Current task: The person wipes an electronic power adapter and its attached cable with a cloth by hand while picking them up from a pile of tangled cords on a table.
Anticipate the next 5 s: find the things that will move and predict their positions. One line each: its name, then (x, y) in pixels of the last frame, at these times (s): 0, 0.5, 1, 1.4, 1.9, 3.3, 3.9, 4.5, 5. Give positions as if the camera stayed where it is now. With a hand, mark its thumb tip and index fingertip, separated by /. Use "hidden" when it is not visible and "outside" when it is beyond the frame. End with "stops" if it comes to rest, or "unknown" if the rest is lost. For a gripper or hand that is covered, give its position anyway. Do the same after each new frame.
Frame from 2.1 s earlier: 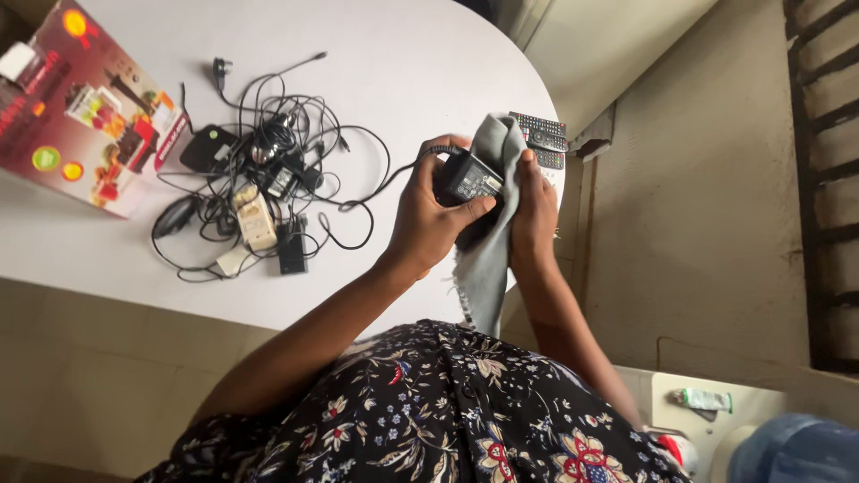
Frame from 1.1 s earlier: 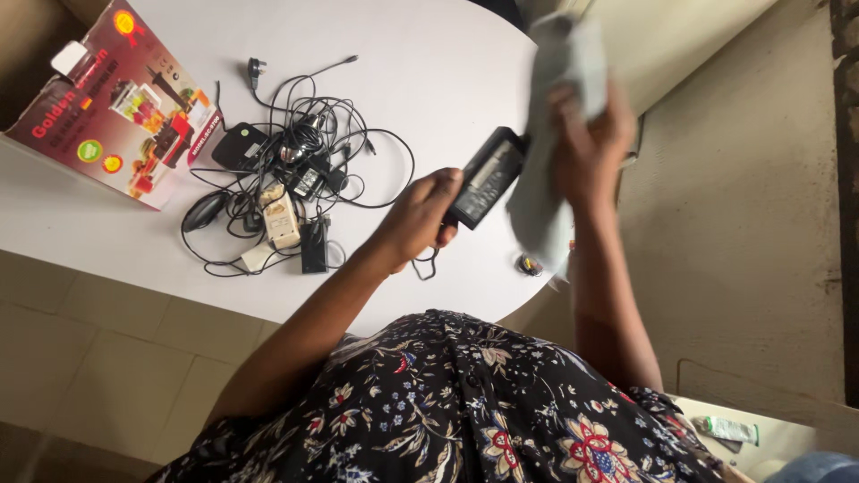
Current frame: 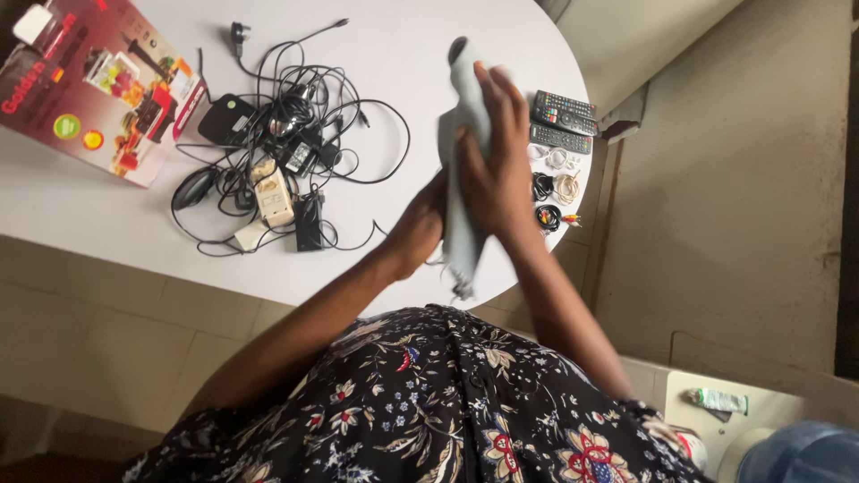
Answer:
black power adapter brick: hidden (484, 214) (466, 125) (476, 132) (490, 143) (406, 132) (430, 117) (436, 107) (454, 154)
grey cloth: (464, 168) (519, 192) (477, 139) (513, 101) (524, 85) (447, 194) (449, 153) (448, 169) (492, 201)
black adapter cable with barrel plug: (373, 231) (369, 231) (364, 232) (392, 192) (372, 215) (366, 66) (400, 66) (384, 59) (382, 137)
left hand: (455, 190)/(469, 162) (456, 195)/(485, 217) (447, 167)/(462, 138) (467, 189)/(480, 136) (476, 191)/(478, 160) (401, 133)/(405, 124) (435, 133)/(440, 94) (419, 143)/(412, 93) (449, 173)/(444, 135)
right hand: (467, 127)/(483, 68) (498, 156)/(478, 135) (491, 123)/(506, 92) (517, 137)/(551, 98) (545, 108)/(574, 81) (451, 165)/(454, 139) (437, 170)/(444, 111) (443, 141)/(472, 82) (501, 162)/(501, 167)

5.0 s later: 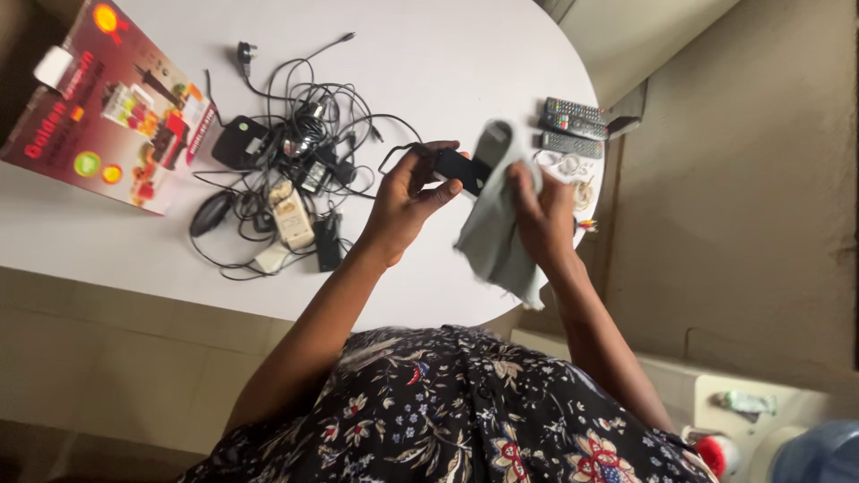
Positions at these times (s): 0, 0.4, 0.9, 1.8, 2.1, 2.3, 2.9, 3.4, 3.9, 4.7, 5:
black power adapter brick: (463, 170) (484, 153) (597, 176) (488, 131) (492, 192) (494, 229) (523, 176) (470, 131) (348, 81) (378, 182) (384, 153)
grey cloth: (501, 215) (487, 214) (586, 182) (527, 254) (525, 185) (524, 219) (547, 246) (485, 235) (524, 306) (611, 288) (572, 260)
black adapter cable with barrel plug: (392, 154) (392, 174) (482, 240) (463, 262) (464, 259) (464, 258) (465, 252) (434, 277) (460, 212) (523, 257) (472, 289)
left hand: (458, 189)/(453, 151) (476, 180)/(450, 154) (513, 314)/(525, 236) (507, 177)/(492, 123) (530, 228)/(537, 198) (498, 252)/(516, 195) (519, 223)/(527, 181) (490, 169)/(482, 131) (374, 103)/(356, 76) (388, 175)/(385, 166) (389, 148)/(384, 135)
right hand: (509, 177)/(509, 182) (532, 186)/(519, 160) (637, 173)/(639, 146) (565, 237)/(548, 239) (509, 203)/(538, 156) (532, 170)/(537, 159) (591, 191)/(555, 180) (496, 190)/(491, 187) (514, 275)/(511, 264) (624, 262)/(618, 252) (605, 243)/(591, 237)

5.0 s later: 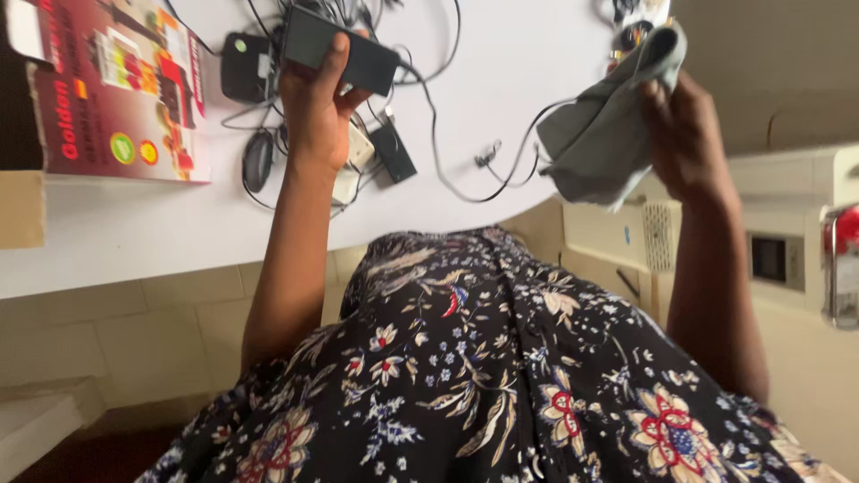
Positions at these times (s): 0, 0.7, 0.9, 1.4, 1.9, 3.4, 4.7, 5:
black power adapter brick: (341, 52) (437, 25) (431, 47) (358, 52) (306, 90) hidden (347, 144) (347, 144)
grey cloth: (611, 127) (475, 121) (480, 151) (501, 175) (571, 136) (493, 149) (556, 135) (594, 130)
black adapter cable with barrel plug: (490, 196) (484, 218) (477, 187) (461, 110) (495, 103) (426, 130) (458, 94) (461, 86)
left hand: (343, 44)/(336, 28) (466, 24)/outside (444, 32)/(426, 14) (363, 34)/(347, 21) (308, 76)/(303, 80) (383, 128)/(367, 97) (359, 96)/(380, 107) (257, 85)/(274, 92)
right hand: (653, 94)/(634, 89) (496, 85)/(520, 34) (491, 103)/(492, 88) (508, 136)/(507, 128) (576, 102)/(578, 91) (494, 115)/(491, 94) (560, 116)/(552, 90) (601, 107)/(595, 75)

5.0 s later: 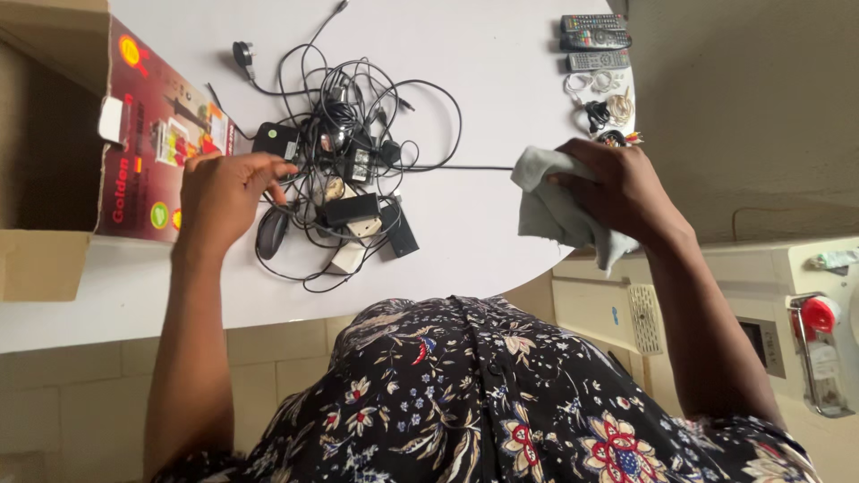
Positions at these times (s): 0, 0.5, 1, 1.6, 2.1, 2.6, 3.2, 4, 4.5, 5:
grey cloth: (561, 204) (508, 204) (547, 198) (503, 185) (650, 149) (477, 198) (489, 228) (560, 137) (483, 166) (488, 155)
black adapter cable with barrel plug: (450, 168) (462, 182) (442, 180) (455, 172) (425, 94) (472, 157) (450, 198) (414, 153) (470, 156) (471, 160)
left hand: (283, 164)/(295, 170) (458, 189)/(465, 193) (364, 193)/(350, 211) (470, 176)/(463, 182) (389, 121)/(403, 114) (470, 166)/(471, 161) (433, 218)/(441, 188) (419, 171)/(409, 143) (466, 170)/(464, 145) (474, 170)/(464, 153)
right hand: (564, 185)/(558, 161) (516, 186)/(504, 165) (549, 177)/(543, 158) (492, 175)/(502, 150) (668, 108)/(667, 90) (504, 187)/(475, 133) (491, 209)/(465, 179) (612, 107)/(603, 83) (506, 146)/(469, 157) (481, 132)/(477, 138)

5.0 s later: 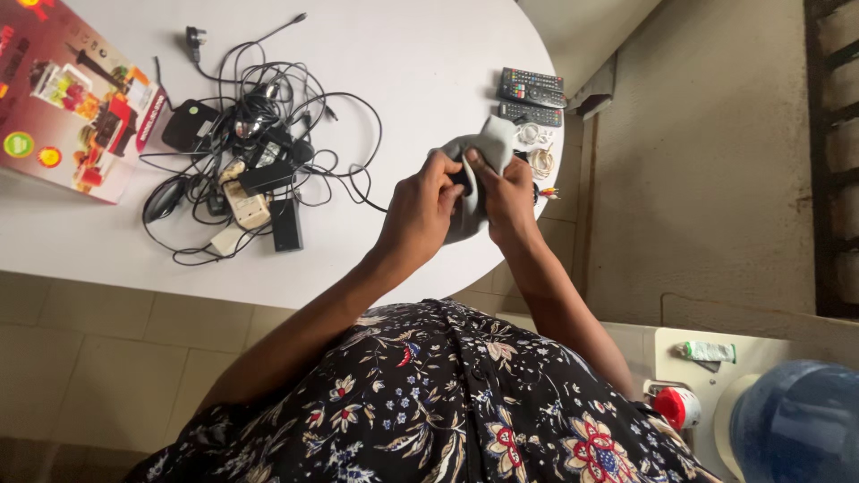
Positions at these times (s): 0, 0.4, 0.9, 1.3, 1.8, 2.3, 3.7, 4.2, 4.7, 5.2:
grey cloth: (474, 174) (485, 144) (484, 185) (481, 187) (449, 187) (476, 156) (508, 178) (612, 183) (518, 179) (607, 155)
black adapter cable with barrel plug: (458, 176) (460, 176) (446, 174) (433, 162) (438, 177) (452, 191) (480, 216) (432, 170) (482, 212) (474, 209)
left hand: (460, 186)/(453, 168) (459, 182)/(456, 169) (441, 182)/(443, 177) (422, 172)/(430, 164) (440, 187)/(427, 178) (460, 200)/(438, 193) (482, 226)/(477, 227) (419, 197)/(425, 194) (496, 225)/(482, 220) (474, 220)/(475, 212)
right hand: (472, 152)/(467, 157) (486, 133)/(487, 129) (514, 160)/(503, 148) (529, 142)/(502, 135) (456, 170)/(448, 167) (487, 144)/(486, 137) (513, 179)/(504, 187) (677, 167)/(624, 170) (517, 187)/(512, 206) (624, 138)/(606, 171)

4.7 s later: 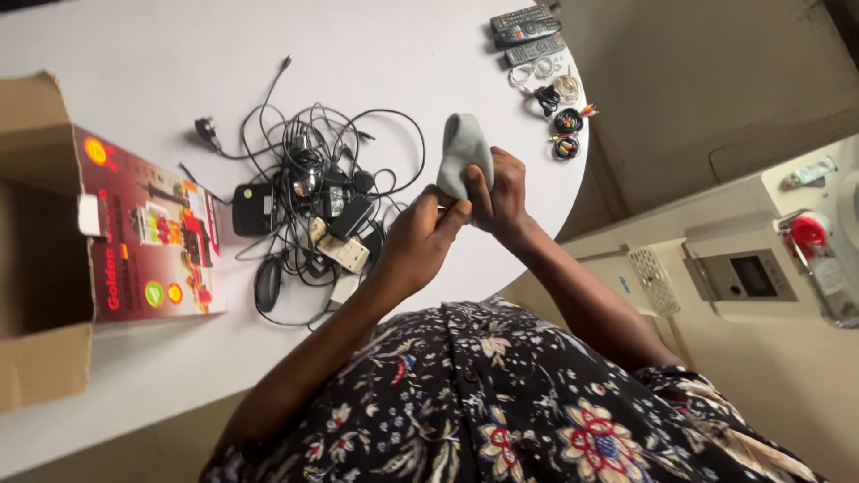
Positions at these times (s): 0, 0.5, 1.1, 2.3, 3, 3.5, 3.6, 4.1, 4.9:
grey cloth: (464, 158) (549, 88) (446, 226) (457, 199) (633, 117) (410, 206) (415, 202) (443, 193) (443, 193)
black adapter cable with barrel plug: (446, 204) (430, 208) (420, 211) (410, 187) (360, 183) (378, 200) (380, 201) (394, 210) (387, 205)
left hand: (461, 211)/(450, 212) (432, 220)/(433, 210) (434, 221)/(432, 210) (407, 193)/(413, 187) (347, 198)/(355, 191) (385, 205)/(387, 193) (374, 214)/(376, 203) (379, 225)/(392, 214) (408, 191)/(409, 179)
right hand: (465, 167)/(474, 184) (556, 66)/(558, 103) (458, 228)/(446, 194) (458, 196)/(452, 172) (644, 93)/(644, 83) (424, 195)/(413, 174) (433, 192)/(412, 167) (456, 196)/(450, 167) (436, 200)/(413, 171)

